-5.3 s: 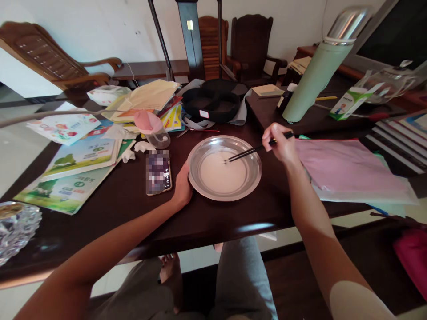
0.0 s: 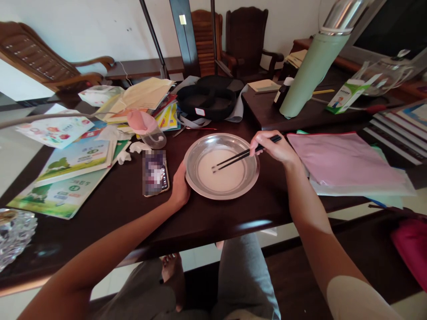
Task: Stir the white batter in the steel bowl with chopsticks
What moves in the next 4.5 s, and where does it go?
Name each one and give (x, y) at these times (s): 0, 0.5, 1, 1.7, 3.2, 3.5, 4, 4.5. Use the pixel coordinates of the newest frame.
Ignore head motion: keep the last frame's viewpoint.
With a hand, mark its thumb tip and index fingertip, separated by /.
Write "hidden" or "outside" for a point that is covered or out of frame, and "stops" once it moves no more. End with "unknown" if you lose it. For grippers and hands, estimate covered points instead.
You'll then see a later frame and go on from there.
pair of black chopsticks: (248, 153) (255, 153) (259, 152) (242, 151) (265, 152) (251, 146) (243, 149) (243, 155)
right hand: (254, 134)/(252, 150) (261, 130)/(258, 147) (264, 128)/(262, 146) (250, 136)/(248, 150) (269, 127)/(267, 146) (256, 130)/(253, 145) (250, 135)/(248, 148) (250, 137)/(249, 152)

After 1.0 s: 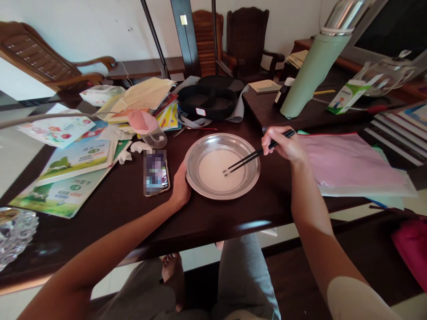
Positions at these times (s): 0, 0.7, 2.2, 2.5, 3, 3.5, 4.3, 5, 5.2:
pair of black chopsticks: (260, 152) (243, 151) (266, 152) (252, 146) (244, 149) (243, 155) (267, 145) (267, 147) (252, 155)
right hand: (265, 128)/(263, 146) (251, 136)/(248, 150) (270, 127)/(267, 146) (257, 130)/(254, 145) (250, 135)/(248, 148) (251, 137)/(249, 152) (270, 123)/(267, 141) (273, 125)/(269, 144) (256, 136)/(255, 152)

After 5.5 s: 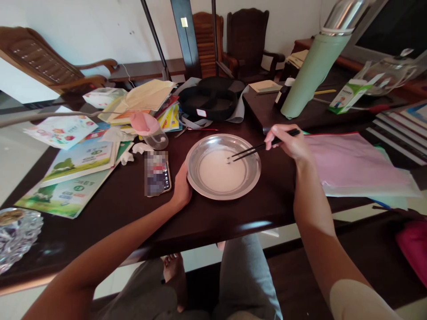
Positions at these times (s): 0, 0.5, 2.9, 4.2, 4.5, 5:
pair of black chopsticks: (264, 146) (258, 145) (269, 151) (243, 154) (268, 149) (267, 145)
right hand: (268, 128)/(264, 144) (262, 127)/(258, 144) (273, 127)/(271, 144) (249, 137)/(248, 152) (273, 123)/(270, 141) (272, 121)/(268, 139)

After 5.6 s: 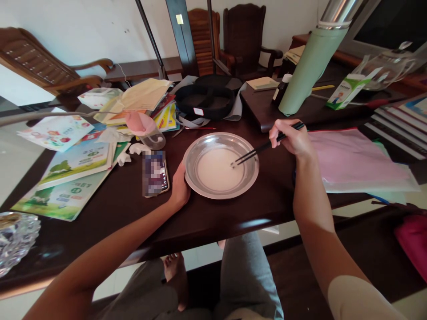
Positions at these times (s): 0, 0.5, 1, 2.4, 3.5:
pair of black chopsticks: (268, 145) (265, 142) (258, 143) (254, 149) (237, 153)
right hand: (273, 118)/(269, 138) (270, 117)/(265, 135) (262, 120)/(257, 138) (255, 121)/(256, 139) (244, 132)/(244, 147)

